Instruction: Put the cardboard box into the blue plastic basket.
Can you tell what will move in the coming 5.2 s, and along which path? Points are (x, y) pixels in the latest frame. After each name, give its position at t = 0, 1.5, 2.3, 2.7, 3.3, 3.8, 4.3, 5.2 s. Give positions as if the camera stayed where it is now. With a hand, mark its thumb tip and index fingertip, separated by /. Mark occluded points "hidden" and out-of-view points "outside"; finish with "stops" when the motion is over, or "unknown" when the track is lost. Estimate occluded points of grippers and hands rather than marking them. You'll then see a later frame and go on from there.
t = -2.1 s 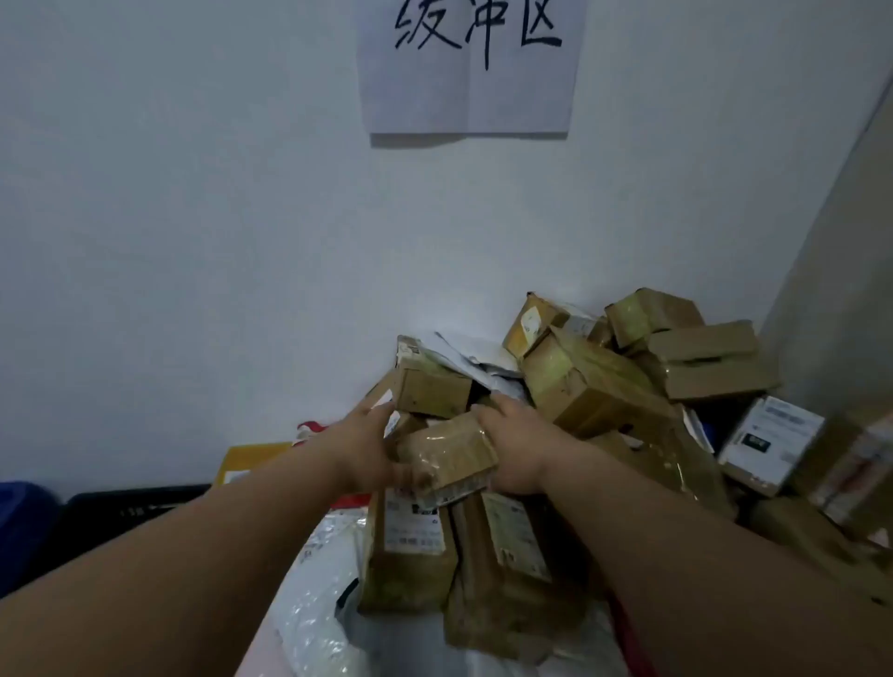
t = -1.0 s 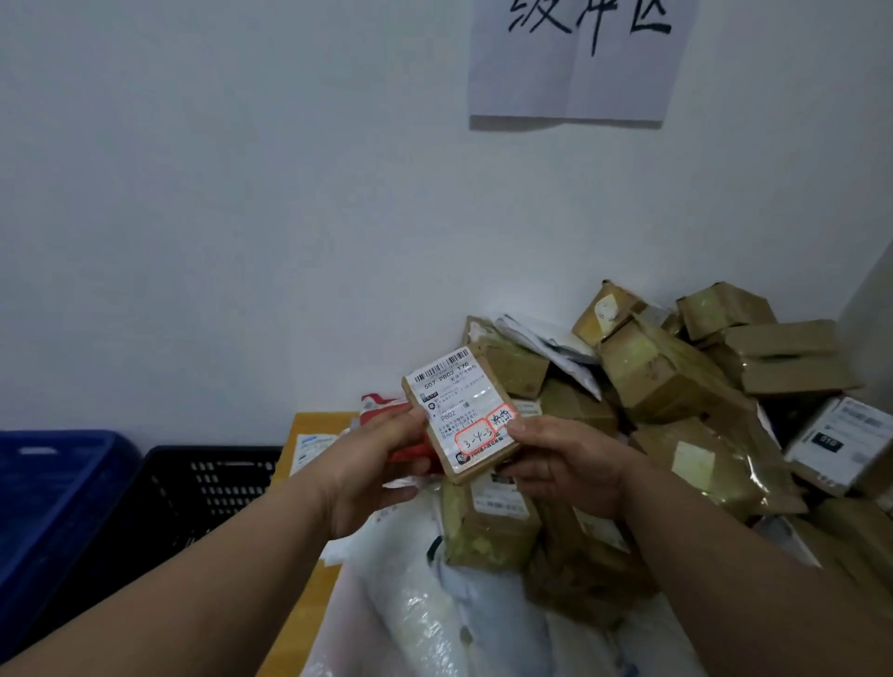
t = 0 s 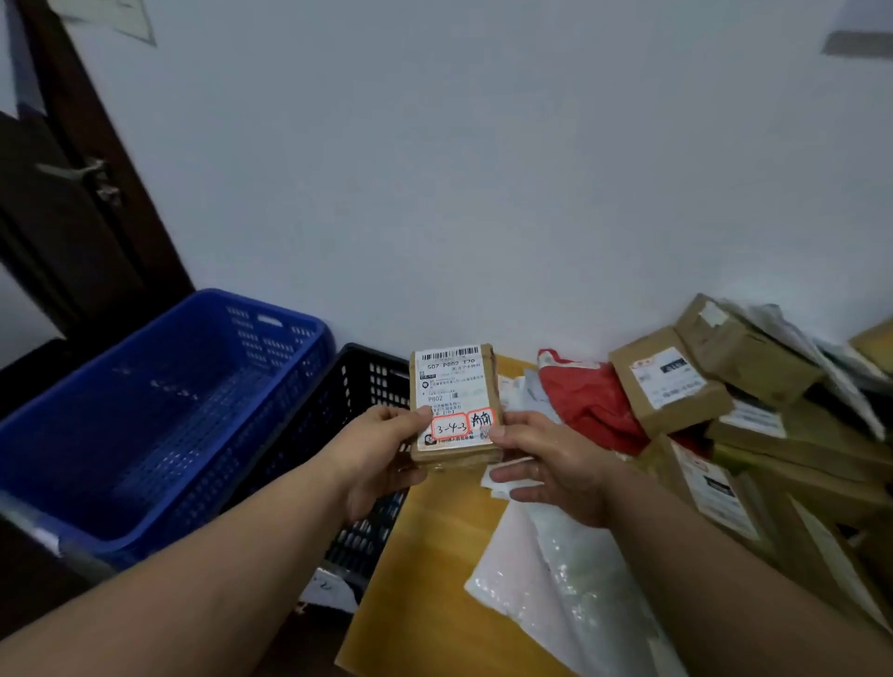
small cardboard box with red-marked white label: (455, 403) (205, 358) (240, 370) stops
cardboard box with black 010 label: (705, 496) (705, 496) (705, 496) (705, 496) (705, 496) (705, 496) (678, 498) (550, 418)
left hand: (431, 411)/(425, 422) (170, 356)/(180, 354) (220, 378)/(223, 366) (212, 381)/(218, 373) (205, 355)/(219, 347) (341, 409)/(352, 398) (604, 487)/(589, 466) (513, 421)/(515, 397)
right hand: (486, 436)/(484, 423) (196, 363)/(204, 369) (232, 385)/(244, 381) (225, 388)/(225, 390) (248, 370)/(270, 372) (475, 497)/(494, 488) (662, 494)/(758, 533) (615, 456)/(673, 441)

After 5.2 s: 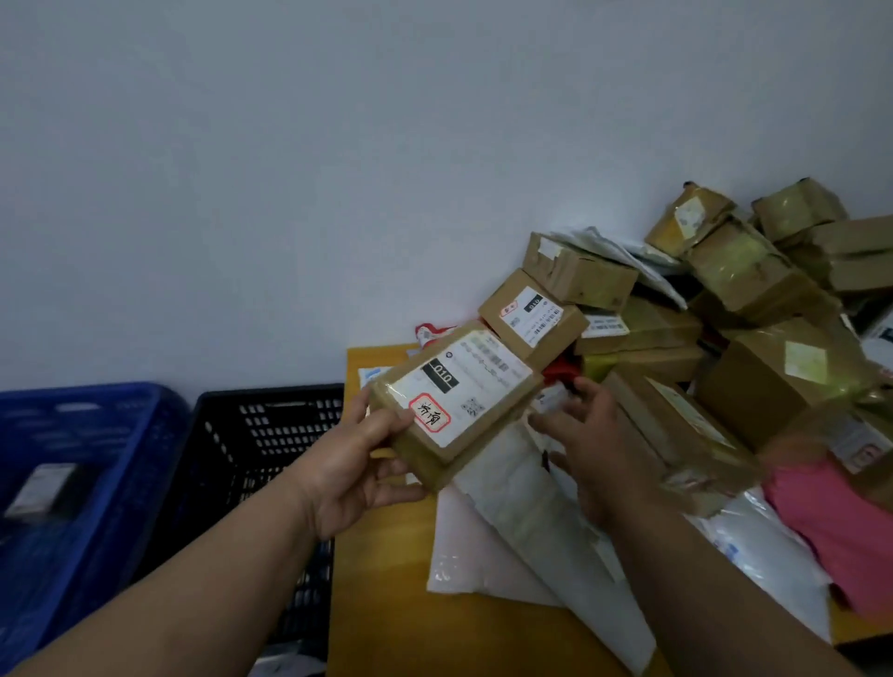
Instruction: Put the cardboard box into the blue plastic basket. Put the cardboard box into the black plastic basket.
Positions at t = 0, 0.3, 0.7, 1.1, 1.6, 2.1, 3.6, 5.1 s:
cardboard box with black 010 label: (455, 399) (366, 408) (72, 498) outside outside outside stops
left hand: (422, 420)/(414, 392) (317, 478)/(308, 421) outside outside outside outside outside (607, 431)/(594, 428)
right hand: (524, 411)/(562, 374) (363, 444)/(389, 419) outside/(48, 513) outside outside (1, 571)/(27, 563) (5, 497)/(34, 486) (753, 476)/(760, 484)

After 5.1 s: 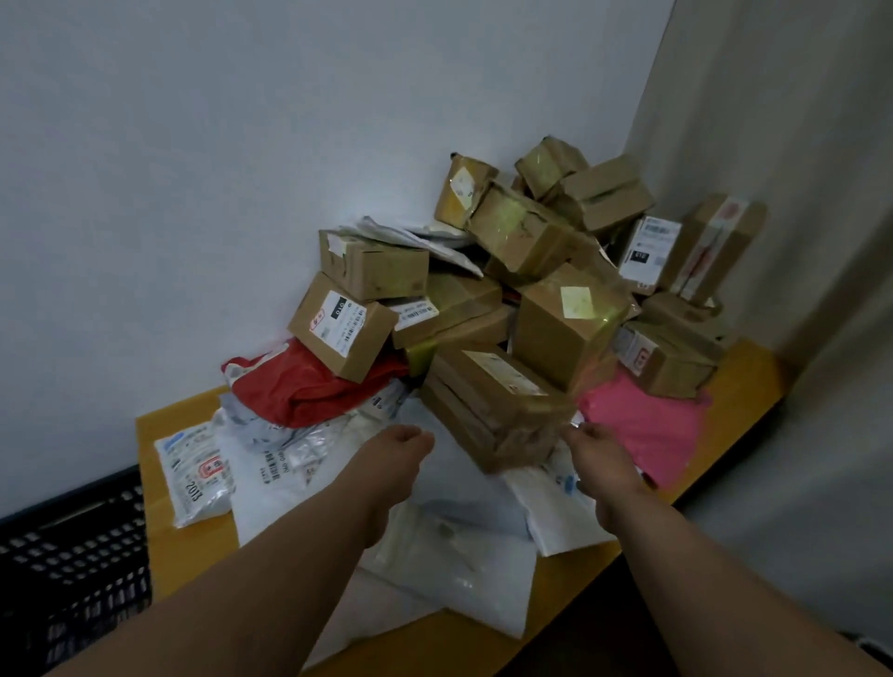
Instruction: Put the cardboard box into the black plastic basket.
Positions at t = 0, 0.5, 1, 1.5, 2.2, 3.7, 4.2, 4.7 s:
cardboard box with yellowish label: (495, 403) (510, 394) (469, 408) outside outside (21, 629) stops
left hand: (427, 429)/(420, 426) (478, 412)/(481, 416) (440, 471)/(418, 455) outside outside outside outside (203, 457)/(194, 434)
right hand: (561, 420)/(571, 421) (551, 412)/(550, 406) (531, 448)/(527, 425) outside outside/(20, 650) (26, 666)/(29, 663) (76, 539)/(88, 524) (358, 407)/(358, 402)

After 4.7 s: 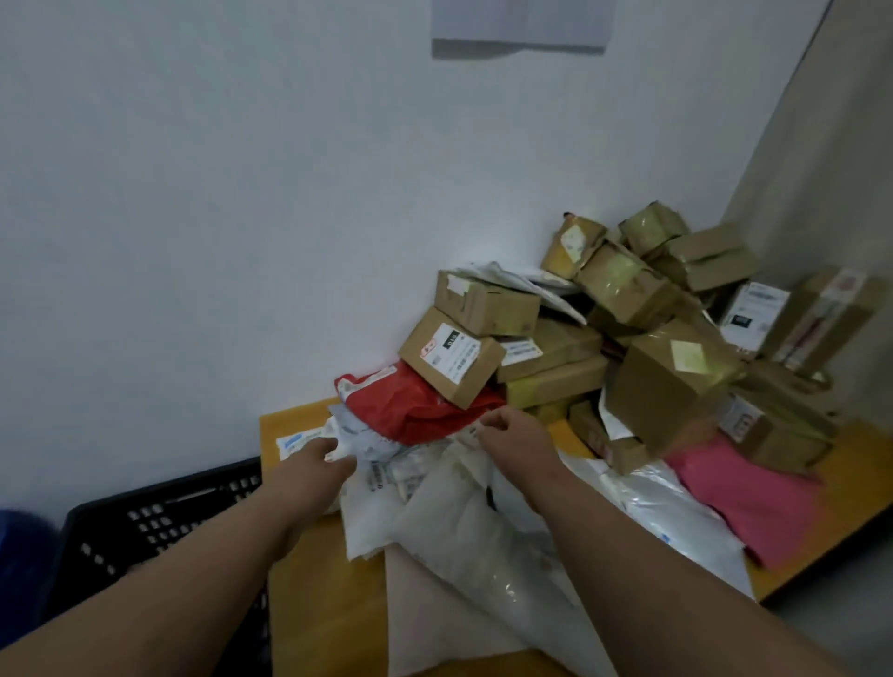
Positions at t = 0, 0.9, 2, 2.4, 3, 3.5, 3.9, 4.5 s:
cardboard box with white label and yellow sticker: (673, 380) (639, 424) (377, 459) (176, 557) (185, 620) (228, 577) (244, 584) (241, 568)
left hand: (353, 452)/(339, 433) (633, 354)/(631, 397) (347, 536)/(324, 492) (104, 634)/(110, 627) (76, 633)/(82, 632) (150, 638)/(161, 642) (156, 647)/(167, 654) (160, 653)/(153, 652)
right hand: (481, 429)/(478, 425) (705, 399)/(699, 399) (428, 502)/(429, 469) (195, 599)/(233, 533) (173, 633)/(214, 615) (224, 590)/(242, 584) (251, 592)/(247, 592) (252, 585)/(254, 576)

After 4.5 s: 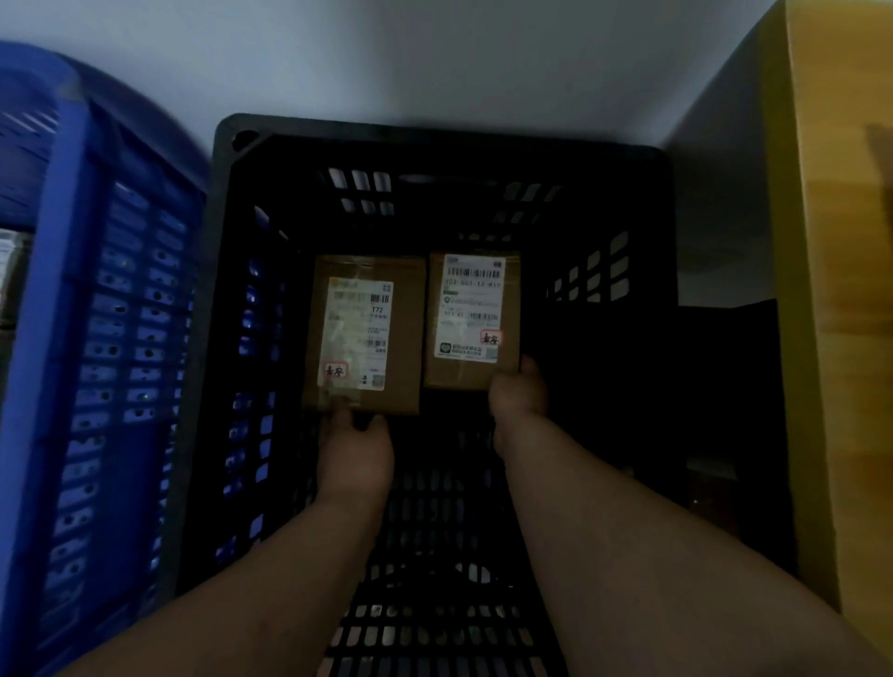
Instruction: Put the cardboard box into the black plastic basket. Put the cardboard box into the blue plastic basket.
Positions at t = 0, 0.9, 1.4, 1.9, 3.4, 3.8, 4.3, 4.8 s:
left hand: (377, 419)/(361, 398) (379, 460)/(326, 403) unknown
right hand: (500, 367)/(496, 347) (462, 449)/(454, 443) unknown

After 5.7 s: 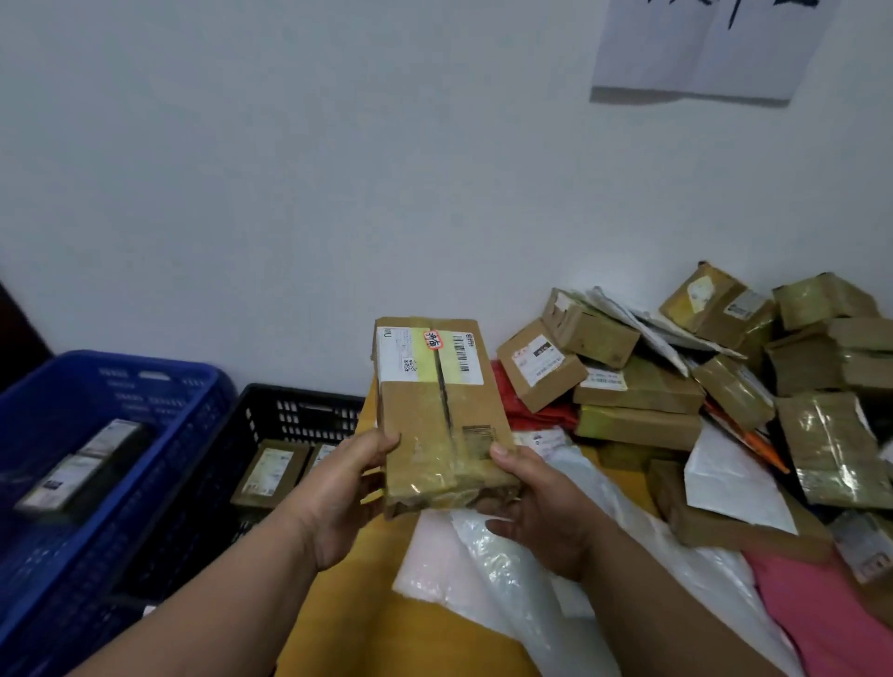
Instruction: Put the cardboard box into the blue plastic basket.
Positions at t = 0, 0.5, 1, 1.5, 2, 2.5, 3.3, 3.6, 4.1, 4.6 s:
long taped vivo cardboard box: (440, 412) (125, 495) (127, 494) (213, 444) (97, 382) (32, 446) (128, 455) stops
left hand: (396, 439)/(408, 438) (115, 465)/(138, 498) (112, 494)/(120, 506) (191, 460)/(199, 458) (50, 413)/(69, 402) outside/(9, 453) (82, 507)/(95, 490) (85, 507)/(98, 486) (57, 488)/(68, 469) (25, 456)/(44, 426)
right hand: (487, 454)/(478, 452) (195, 491)/(192, 534) (182, 487)/(187, 528) (251, 462)/(256, 481) (114, 409)/(146, 420) (43, 477)/(85, 485) (132, 492)/(164, 478) (133, 489)/(174, 476) (95, 476)/(100, 479) (62, 430)/(81, 434)

